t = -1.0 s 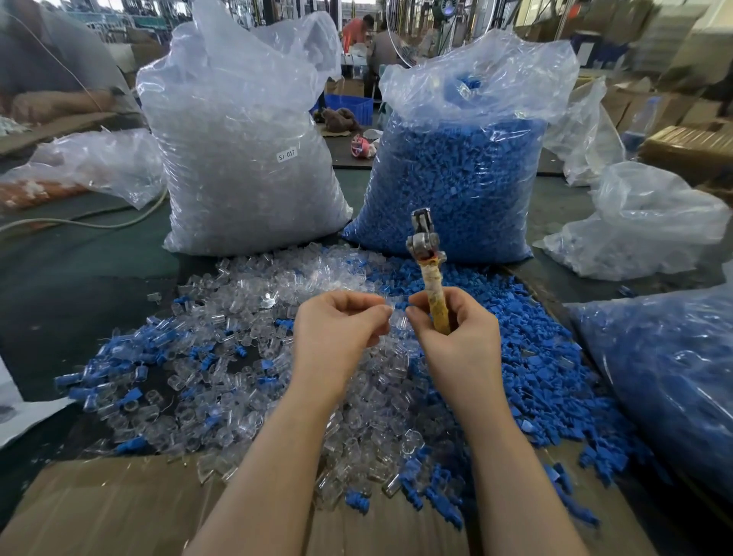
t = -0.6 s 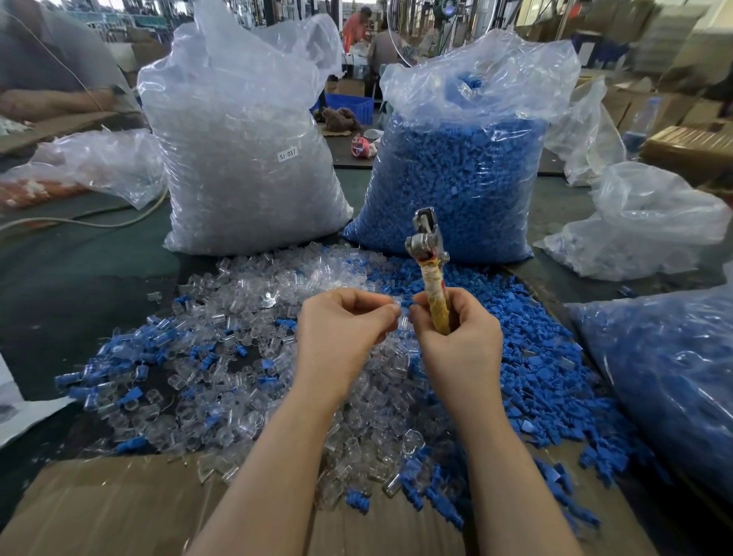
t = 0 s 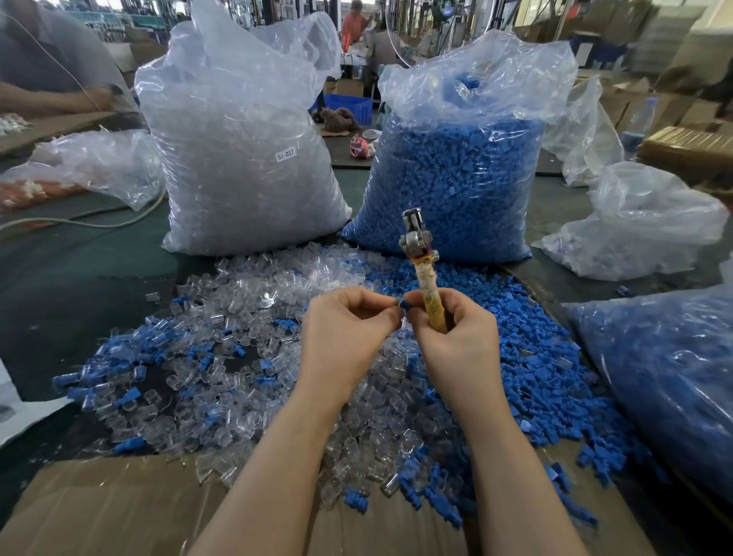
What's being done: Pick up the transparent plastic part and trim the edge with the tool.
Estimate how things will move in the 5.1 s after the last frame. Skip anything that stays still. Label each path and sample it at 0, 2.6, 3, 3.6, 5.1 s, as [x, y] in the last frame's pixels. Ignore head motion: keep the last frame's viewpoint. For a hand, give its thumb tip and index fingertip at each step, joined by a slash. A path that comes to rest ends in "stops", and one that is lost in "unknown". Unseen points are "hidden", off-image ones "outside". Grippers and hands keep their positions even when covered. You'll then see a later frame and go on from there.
cutting pliers with taped yellow handle: [425, 269] [423, 310] [432, 302] [425, 321] [411, 332]
right hand: [411, 311]/[406, 305] [430, 337]/[432, 323] [446, 337]/[456, 342] [439, 349]/[454, 343] [436, 368]/[431, 366]

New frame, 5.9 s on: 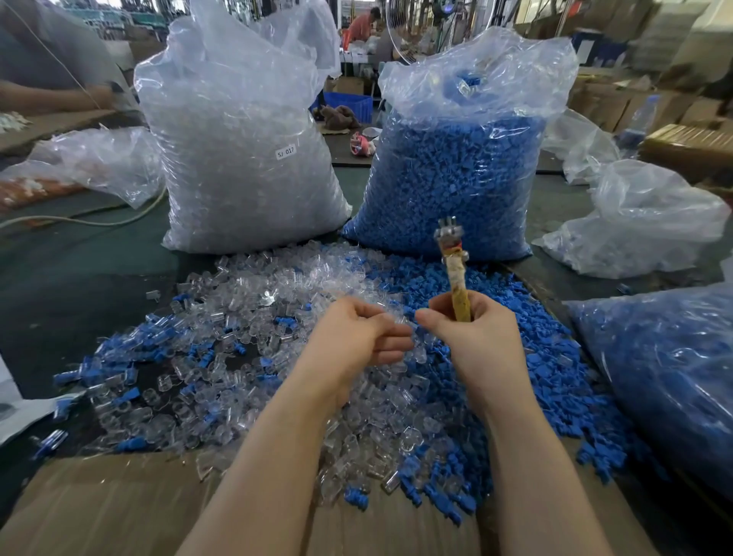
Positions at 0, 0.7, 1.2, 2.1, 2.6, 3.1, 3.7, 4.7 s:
cutting pliers with taped yellow handle: [456, 268] [459, 256] [462, 255] [432, 269] [414, 306] [432, 272] [423, 275] [410, 312]
small transparent plastic parts: [392, 315] [399, 299] [405, 297] [389, 290] [375, 281] [390, 294] [398, 301] [372, 282]
left hand: [390, 314]/[392, 317] [397, 301]/[394, 298] [407, 302]/[400, 297] [391, 292]/[388, 290] [372, 283]/[371, 278] [388, 294]/[383, 292] [394, 302]/[393, 300] [367, 286]/[365, 281]
right hand: [413, 312]/[428, 308] [414, 295]/[430, 288] [421, 289]/[438, 294] [411, 314]/[414, 310] [410, 359]/[410, 344] [408, 308]/[419, 322] [403, 312]/[411, 315] [415, 362]/[416, 342]

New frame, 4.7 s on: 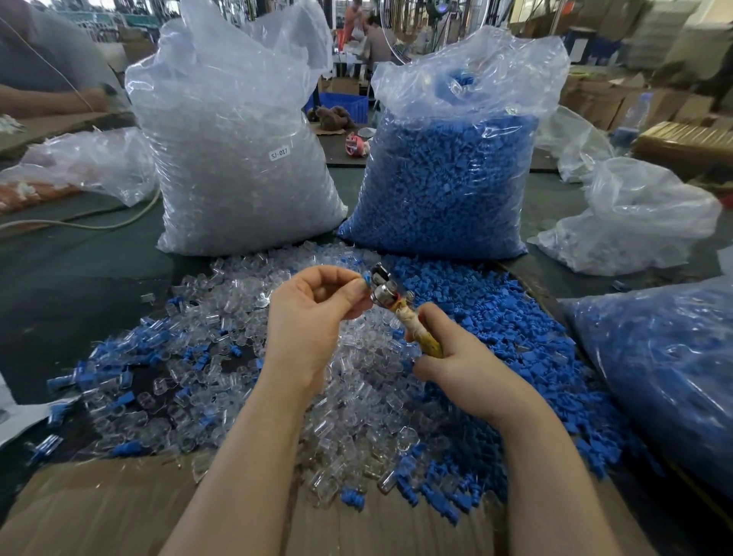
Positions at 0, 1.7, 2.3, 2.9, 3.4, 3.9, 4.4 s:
cutting pliers with taped yellow handle: [405, 312] [428, 326] [424, 324] [427, 311] [425, 309] [437, 272] [414, 278]
left hand: [362, 286]/[360, 282] [204, 280]/[210, 279] [355, 345]/[349, 347] [363, 319]/[354, 331] [370, 312]/[373, 302] [384, 311]/[379, 301] [392, 308]/[390, 298]
right hand: [411, 362]/[412, 342] [442, 352]/[453, 354] [442, 350]/[453, 355] [441, 336]/[454, 344] [432, 335]/[443, 337] [406, 308]/[417, 311] [387, 307]/[397, 313]

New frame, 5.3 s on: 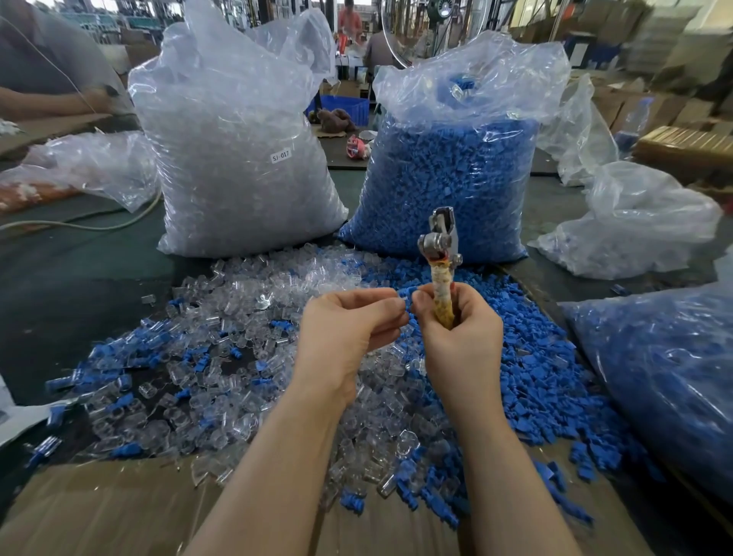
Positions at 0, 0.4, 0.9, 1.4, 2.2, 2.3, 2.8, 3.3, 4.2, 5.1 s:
cutting pliers with taped yellow handle: [441, 268] [428, 272] [421, 273] [414, 313] [407, 315] [405, 315] [431, 314] [434, 323] [437, 326] [428, 340]
small transparent plastic parts: [403, 298] [401, 296] [391, 297] [374, 283] [371, 285] [371, 286] hidden hidden hidden hidden
left hand: [403, 305]/[396, 298] [401, 304]/[397, 296] [391, 302]/[389, 298] [371, 290]/[368, 285] [367, 293]/[365, 287] [366, 294]/[364, 287] [164, 326]/[164, 311] [192, 283]/[203, 281] [388, 332]/[377, 333] [373, 316]/[364, 312]
right hand: [416, 291]/[419, 300] [406, 297]/[415, 308] [401, 308]/[399, 307] [411, 362]/[410, 346] [418, 361]/[415, 354] [413, 362]/[410, 353] [433, 335]/[438, 330] [444, 347]/[458, 343] [444, 346]/[465, 348] [450, 368]/[457, 368]

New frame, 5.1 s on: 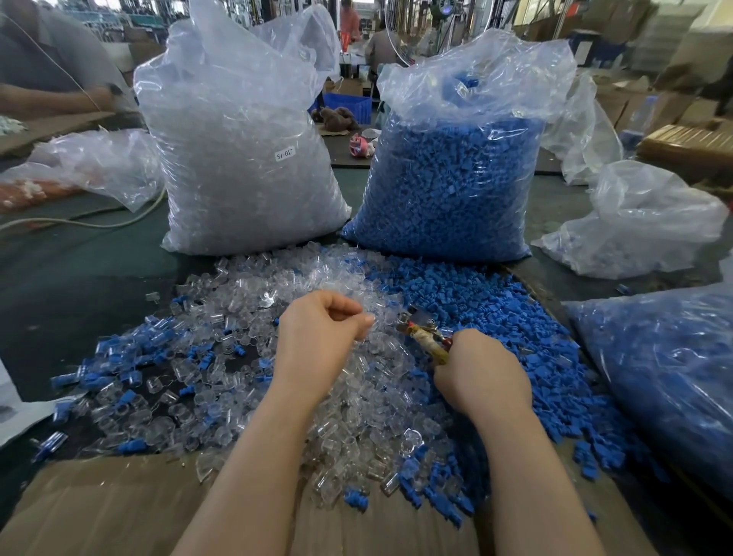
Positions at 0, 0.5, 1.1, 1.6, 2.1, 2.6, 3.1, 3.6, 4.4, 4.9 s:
cutting pliers with taped yellow handle: [426, 338] [429, 331] [443, 284] [434, 279] [429, 278] [423, 276] [426, 282] [408, 312] [405, 314] [426, 309]
small transparent plastic parts: [371, 314] [383, 309] [388, 308] [390, 302] [394, 302] [395, 305] [384, 297] [372, 285] [372, 285] hidden
left hand: [371, 314]/[362, 310] [377, 312]/[370, 308] [389, 313]/[381, 309] [389, 311]/[383, 304] [396, 311]/[394, 304] [394, 312]/[397, 305] [380, 301]/[377, 296] [369, 294]/[367, 289] [373, 294]/[371, 290] unknown
right hand: [448, 366]/[455, 367] [438, 356]/[452, 359] [414, 316]/[425, 315] [406, 310]/[405, 302] [410, 311]/[410, 303] [403, 311]/[410, 299] [402, 316]/[405, 308] [396, 351]/[396, 338] [409, 355]/[402, 350] [425, 338]/[429, 336]

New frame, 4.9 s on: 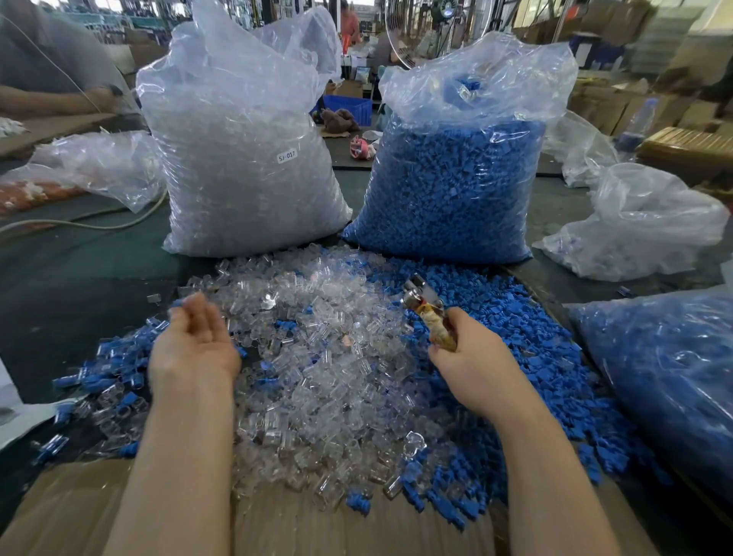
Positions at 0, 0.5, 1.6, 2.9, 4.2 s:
cutting pliers with taped yellow handle: [429, 313] [424, 336] [440, 325] [452, 282] [438, 280]
small transparent plastic parts: hidden hidden hidden [383, 302] [403, 300]
right hand: [429, 342]/[433, 341] [435, 356]/[447, 357] [447, 352]/[460, 346] [427, 304]/[432, 312] [414, 303]/[412, 309]

